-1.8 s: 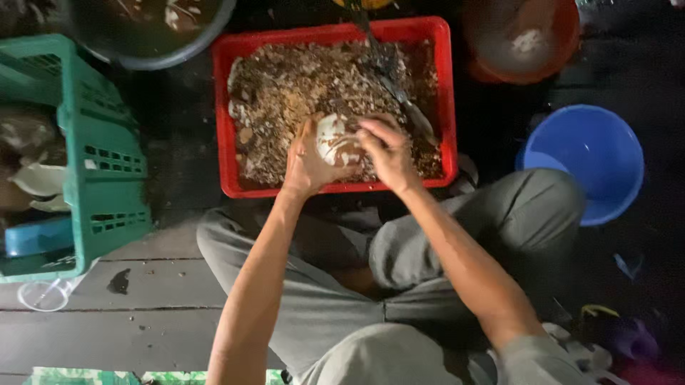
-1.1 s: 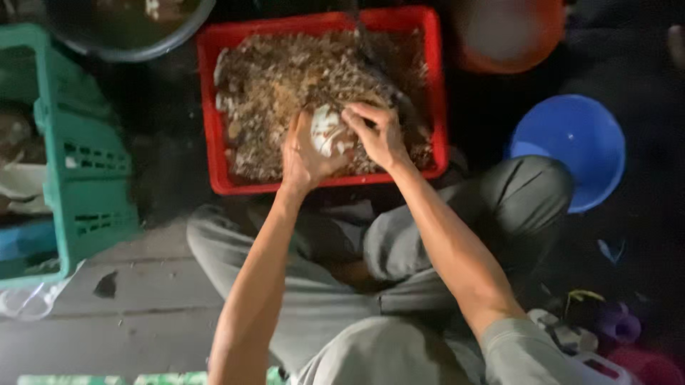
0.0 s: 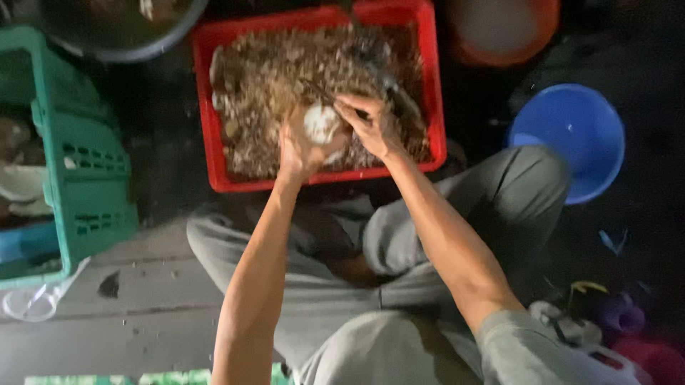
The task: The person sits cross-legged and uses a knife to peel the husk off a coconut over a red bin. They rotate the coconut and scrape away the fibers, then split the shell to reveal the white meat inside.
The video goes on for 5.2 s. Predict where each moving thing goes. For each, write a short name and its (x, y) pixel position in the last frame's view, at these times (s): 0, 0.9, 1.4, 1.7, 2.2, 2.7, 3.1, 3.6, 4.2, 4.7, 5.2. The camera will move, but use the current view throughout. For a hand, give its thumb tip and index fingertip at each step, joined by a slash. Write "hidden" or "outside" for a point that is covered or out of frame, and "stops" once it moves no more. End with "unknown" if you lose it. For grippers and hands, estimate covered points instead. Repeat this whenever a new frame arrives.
partly peeled coconut: (322, 127) (324, 138) (324, 127) (322, 132) (328, 129) (331, 130) (309, 129) (308, 136) (309, 126) (315, 131) (313, 125)
small black-handled peeling knife: (327, 96) (314, 113) (352, 87) (318, 127) (311, 126) (343, 106) (339, 105) (294, 116) (330, 107) (294, 107) (314, 98)
left hand: (347, 137)/(317, 102) (342, 146)/(328, 119) (348, 155)/(289, 87) (347, 152)/(323, 105) (350, 141)/(315, 104) (348, 141)/(312, 99) (331, 145)/(282, 102) (327, 136)/(297, 107) (330, 142)/(281, 103) (337, 146)/(291, 104) (332, 142)/(275, 99)
right hand: (338, 114)/(335, 107) (319, 113)/(315, 108) (371, 103)/(363, 102) (338, 135)/(337, 128) (331, 118)/(330, 119) (360, 113)/(355, 106) (354, 120)/(347, 114) (312, 112)/(309, 110) (319, 112)/(315, 107) (311, 119)/(309, 111) (317, 112)/(314, 104)

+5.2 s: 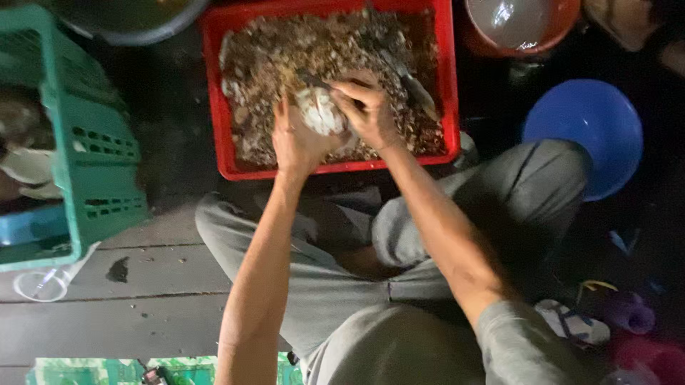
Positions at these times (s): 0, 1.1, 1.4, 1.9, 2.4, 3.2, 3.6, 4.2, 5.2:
partly peeled coconut: (320, 112) (320, 122) (328, 117) (330, 119) (332, 114) (329, 107) (334, 117) (335, 122) (327, 121)
small black-handled peeling knife: (322, 83) (349, 87) (322, 83) (339, 88) (327, 89) (348, 91) (356, 84) (339, 94) (311, 117)
left hand: (339, 130)/(281, 83) (343, 153)/(295, 86) (353, 131)/(311, 88) (348, 143)/(318, 90) (351, 130)/(308, 84) (344, 130)/(311, 85) (357, 152)/(304, 71) (357, 144)/(310, 85) (358, 149)/(329, 95)
right hand: (325, 99)/(321, 89) (352, 103)/(352, 97) (327, 100)/(328, 100) (341, 96)/(335, 91) (336, 105)/(334, 103) (344, 105)/(340, 92) (369, 99)/(364, 89) (340, 108)/(338, 104) (338, 121)/(336, 117)

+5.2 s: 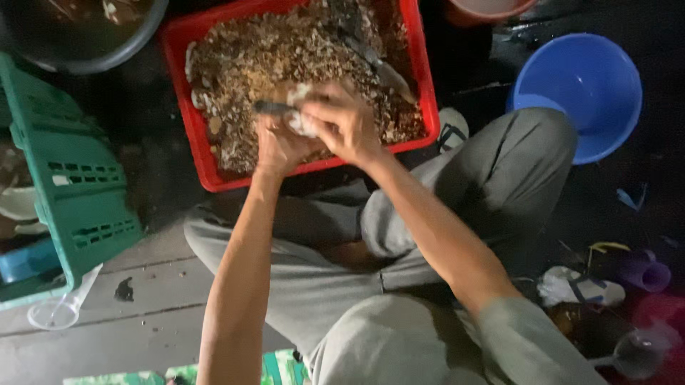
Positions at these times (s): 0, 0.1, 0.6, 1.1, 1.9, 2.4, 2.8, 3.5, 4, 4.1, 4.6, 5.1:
partly peeled coconut: (301, 111) (308, 114) (310, 111) (307, 113) (309, 112) (314, 116) (316, 108) (312, 106) (310, 120) (307, 126) (312, 124) (314, 123)
small black-handled peeling knife: (284, 109) (309, 80) (296, 81) (340, 65) (310, 82) (314, 85) (322, 77) (349, 53) (309, 85) (289, 103) (298, 101) (291, 100)
left hand: (335, 135)/(299, 85) (336, 131)/(298, 85) (335, 129)/(292, 84) (327, 140)/(273, 75) (330, 133)/(289, 87) (335, 128)/(299, 82) (337, 126)/(301, 84) (334, 140)/(283, 64) (331, 149)/(293, 90) (333, 149)/(298, 91) (338, 140)/(298, 85) (340, 140)/(303, 87)
right hand: (312, 109)/(310, 106) (312, 98)/(311, 100) (306, 97)/(308, 98) (346, 85)/(340, 81) (317, 96)/(319, 97) (335, 93)/(309, 87) (314, 94)/(314, 95) (353, 80)/(348, 78) (316, 96)/(312, 88) (314, 105)/(308, 100) (320, 100)/(318, 100) (315, 98)/(311, 94)

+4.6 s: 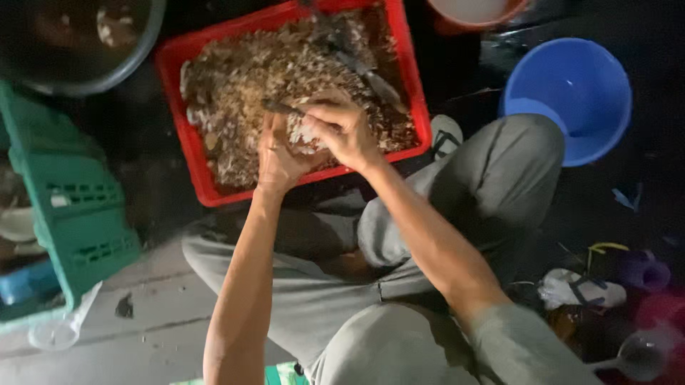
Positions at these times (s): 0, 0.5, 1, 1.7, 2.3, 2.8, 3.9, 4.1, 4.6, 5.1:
partly peeled coconut: (306, 130) (309, 130) (321, 105) (318, 120) (319, 119) (292, 115) (303, 114) (304, 115) (308, 126) (310, 117)
small black-handled peeling knife: (292, 109) (284, 108) (349, 80) (318, 81) (305, 81) (343, 76) (310, 88) (320, 102) (329, 89) (308, 87)
left hand: (333, 146)/(291, 93) (335, 145)/(296, 94) (333, 135)/(300, 97) (330, 138)/(299, 93) (329, 139)/(296, 96) (320, 142)/(276, 85) (331, 132)/(295, 99) (328, 138)/(290, 111) (328, 154)/(284, 87) (332, 134)/(299, 92)
right hand: (314, 107)/(312, 107) (308, 106)/(305, 102) (347, 101)/(337, 91) (317, 101)/(312, 92) (313, 95)/(311, 90) (355, 87)/(351, 83) (316, 113)/(315, 100) (320, 109)/(317, 98) (340, 105)/(334, 104) (310, 104)/(310, 105)

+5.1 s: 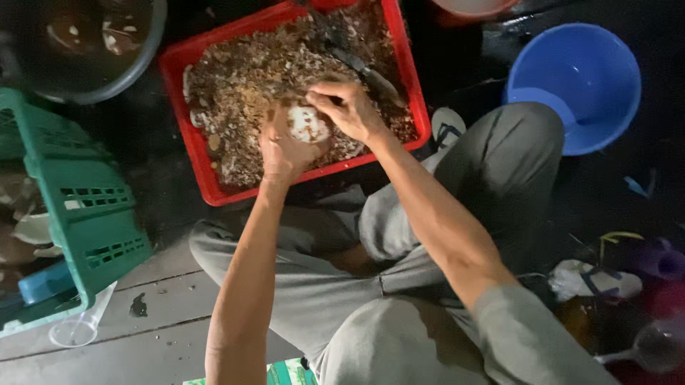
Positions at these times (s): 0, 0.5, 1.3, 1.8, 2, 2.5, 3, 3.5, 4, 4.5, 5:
small black-handled peeling knife: (303, 94) (314, 98) (294, 114) (295, 118) (327, 92) (304, 102) (299, 110) (312, 113) (332, 87) (280, 124) (283, 122)
left hand: (329, 139)/(295, 100) (325, 125)/(294, 104) (328, 144)/(285, 99) (330, 130)/(283, 97) (334, 133)/(277, 101) (332, 147)/(282, 104) (326, 144)/(267, 104) (329, 135)/(280, 106) (329, 160)/(284, 91) (329, 143)/(294, 107) (327, 141)/(301, 107)
right hand: (306, 111)/(307, 112) (312, 106)/(310, 97) (324, 127)/(320, 118) (300, 122)/(297, 117) (319, 97)/(316, 94) (307, 112)/(301, 107) (315, 116)/(311, 105) (327, 121)/(324, 110) (345, 106)/(339, 99) (304, 124)/(304, 122) (306, 116)/(305, 108)

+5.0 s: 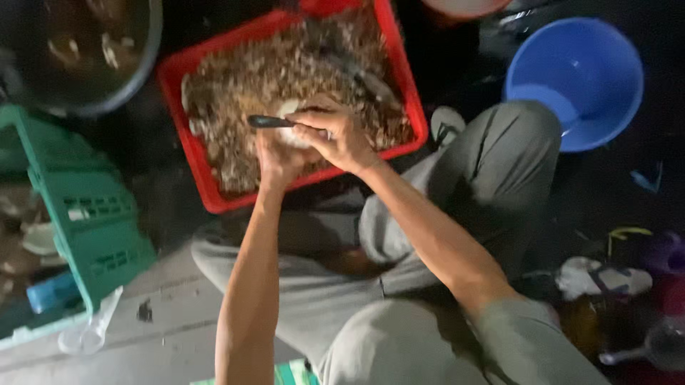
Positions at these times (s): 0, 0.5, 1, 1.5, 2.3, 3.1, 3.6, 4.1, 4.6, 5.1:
partly peeled coconut: (294, 125) (287, 127) (294, 124) (297, 120) (303, 125) (308, 123) (306, 126) (309, 127) (305, 125) (313, 118)
small black-handled peeling knife: (279, 122) (329, 77) hidden hidden (348, 95) (329, 91) (272, 117) (287, 109) (274, 115) (294, 93)
left hand: (324, 141)/(297, 107) (308, 146)/(271, 99) (288, 143)/(272, 96) (318, 147)/(277, 94) (325, 149)/(278, 98) (328, 145)/(277, 98) (331, 140)/(285, 98) (317, 130)/(279, 101) (327, 135)/(291, 110) (312, 126)/(268, 96)
right hand: (302, 116)/(301, 107) (331, 84)/(329, 78) (322, 128)/(319, 87) (317, 159)/(314, 88) (357, 111)/(361, 83) (344, 99)/(338, 97) (299, 110)/(303, 114) (307, 106)/(306, 103) (296, 112)/(297, 111) (307, 121)/(303, 112)

